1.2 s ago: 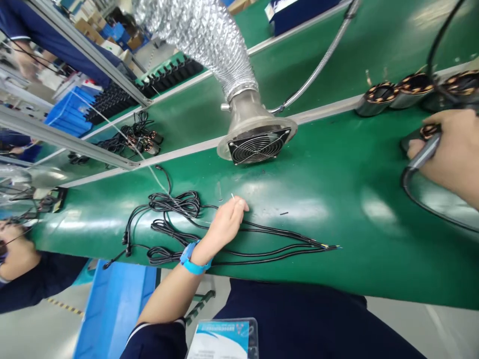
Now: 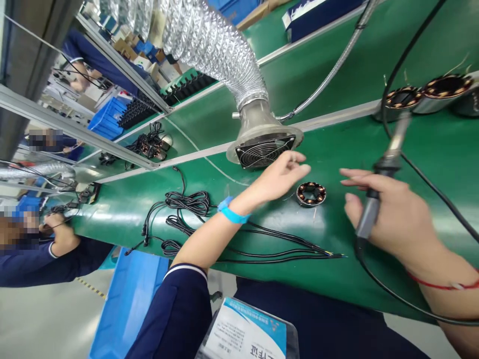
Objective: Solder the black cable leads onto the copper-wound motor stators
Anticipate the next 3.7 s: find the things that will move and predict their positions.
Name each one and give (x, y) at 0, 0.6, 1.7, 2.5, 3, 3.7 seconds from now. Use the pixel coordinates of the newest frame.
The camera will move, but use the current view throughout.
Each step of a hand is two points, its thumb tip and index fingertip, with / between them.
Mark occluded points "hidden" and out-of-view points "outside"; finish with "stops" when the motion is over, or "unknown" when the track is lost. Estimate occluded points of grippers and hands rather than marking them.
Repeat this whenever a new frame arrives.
soldering iron: (380, 182) (308, 203) (322, 195) (345, 199) (343, 210) (324, 210)
copper-wound motor stator: (311, 194) (295, 208) (304, 205) (304, 199) stops
thin silver solder wire: (202, 155) (176, 170) (185, 168) (191, 158) (189, 158) (201, 155)
left hand: (307, 168)/(307, 164) (276, 202)/(275, 207) (286, 211)/(283, 212) (290, 233)/(288, 234) (287, 220)/(284, 222) (295, 220)/(278, 231)
right hand: (343, 196)/(341, 182) (293, 216)/(290, 198) (294, 215)/(303, 191) (316, 209)/(320, 182) (308, 214)/(315, 190) (296, 215)/(302, 190)

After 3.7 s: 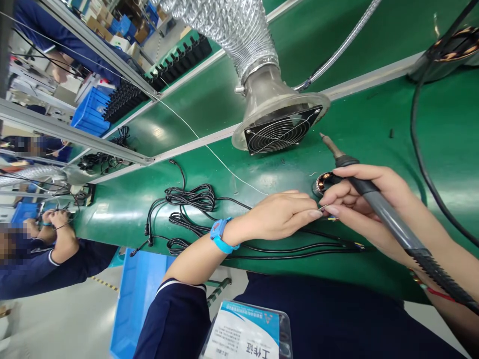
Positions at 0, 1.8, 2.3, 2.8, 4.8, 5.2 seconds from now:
soldering iron: (370, 197) hidden hidden (382, 191) hidden hidden
thin silver solder wire: (202, 142) (200, 156) (203, 155) (199, 154) (209, 157) (208, 156)
left hand: (328, 213)/(304, 225) (306, 177)/(301, 183) (307, 177)/(302, 182) (305, 176)/(307, 182) (304, 191)/(303, 196) (303, 191)/(304, 196)

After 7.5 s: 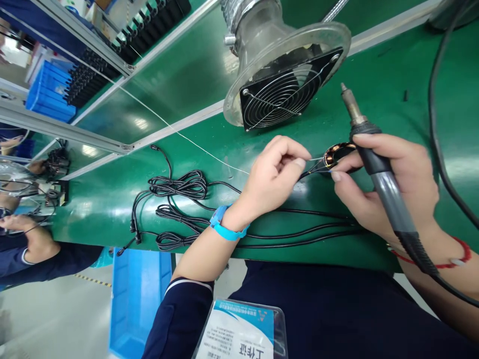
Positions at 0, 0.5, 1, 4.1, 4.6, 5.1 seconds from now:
soldering iron: (378, 168) (377, 164) (394, 167) hidden hidden hidden
copper-wound motor stator: (341, 158) (343, 156) (320, 147) stops
left hand: (302, 157)/(307, 162) (330, 175)/(325, 174) (305, 168)/(309, 174) (298, 159)/(302, 166) stops
right hand: (333, 174)/(356, 133) (334, 176)/(355, 136) (346, 190)/(368, 136) unknown

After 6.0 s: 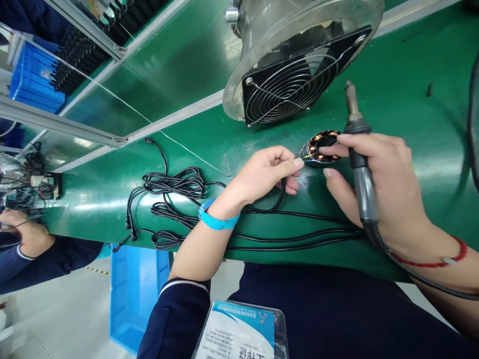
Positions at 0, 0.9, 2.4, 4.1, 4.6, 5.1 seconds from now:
soldering iron: (359, 165) (368, 173) (362, 180) outside outside (377, 157)
copper-wound motor stator: (323, 148) (331, 172) (214, 129) stops
copper-wound motor stator: hidden hidden hidden outside outside (326, 173)
thin silver solder wire: (165, 135) (163, 139) (135, 119) (141, 89) (147, 105) (149, 108)
left hand: (304, 160)/(294, 169) (328, 167)/(311, 179) (289, 137)/(303, 138) (307, 178)/(307, 185) (299, 171)/(302, 174) (296, 182)/(291, 186)
right hand: (325, 170)/(336, 136) (327, 181)/(334, 148) (319, 190)/(329, 157) outside (478, 102)/outside (339, 198)/(336, 171)

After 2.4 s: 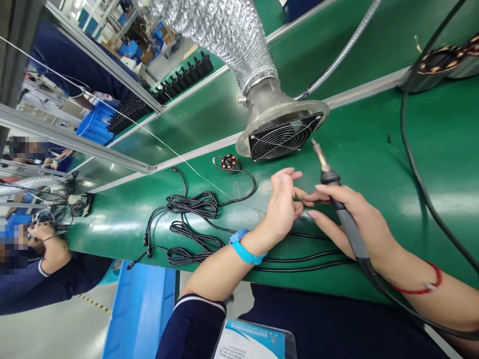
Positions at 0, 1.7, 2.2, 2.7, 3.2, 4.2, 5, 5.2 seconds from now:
soldering iron: (338, 202) (452, 55) (475, 126) (359, 187) (351, 186) (368, 175) (416, 187) (393, 193)
copper-wound motor stator: (430, 68) (428, 69) (421, 146) (320, 199) (324, 199) (334, 188) stops
thin silver solder wire: (180, 157) (183, 137) (185, 146) (185, 149) (191, 149) (184, 164) (184, 157) (193, 140)
left hand: (285, 170)/(297, 171) (304, 203)/(306, 209) (297, 197)/(300, 199) (296, 205)/(292, 209) (313, 190)/(300, 199) (333, 223)/(325, 218) (324, 203)/(321, 209) (325, 199)/(328, 221)
right hand: (310, 210)/(313, 186) (406, 85)/(422, 66) (417, 151)/(425, 140) (335, 221)/(331, 198) (316, 211)/(320, 190) (336, 202)/(334, 169) (360, 197)/(371, 171) (344, 204)/(352, 172)

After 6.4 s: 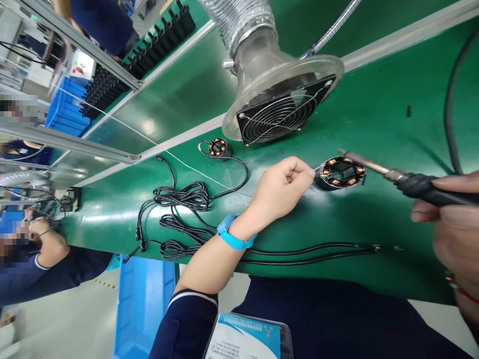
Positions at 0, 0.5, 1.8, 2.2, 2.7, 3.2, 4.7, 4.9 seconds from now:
soldering iron: (408, 190) (400, 192) hidden (387, 170) (372, 171) (402, 194) (394, 196) (415, 182)
thin silver solder wire: (168, 153) (177, 161) (176, 158) (176, 159) (179, 139) (185, 145) (187, 155) (187, 156)
left hand: (314, 172)/(309, 181) (313, 170)/(308, 180) (312, 170)/(308, 179) (311, 170)/(308, 179) (319, 177)/(317, 186) (306, 181)/(307, 187) stops

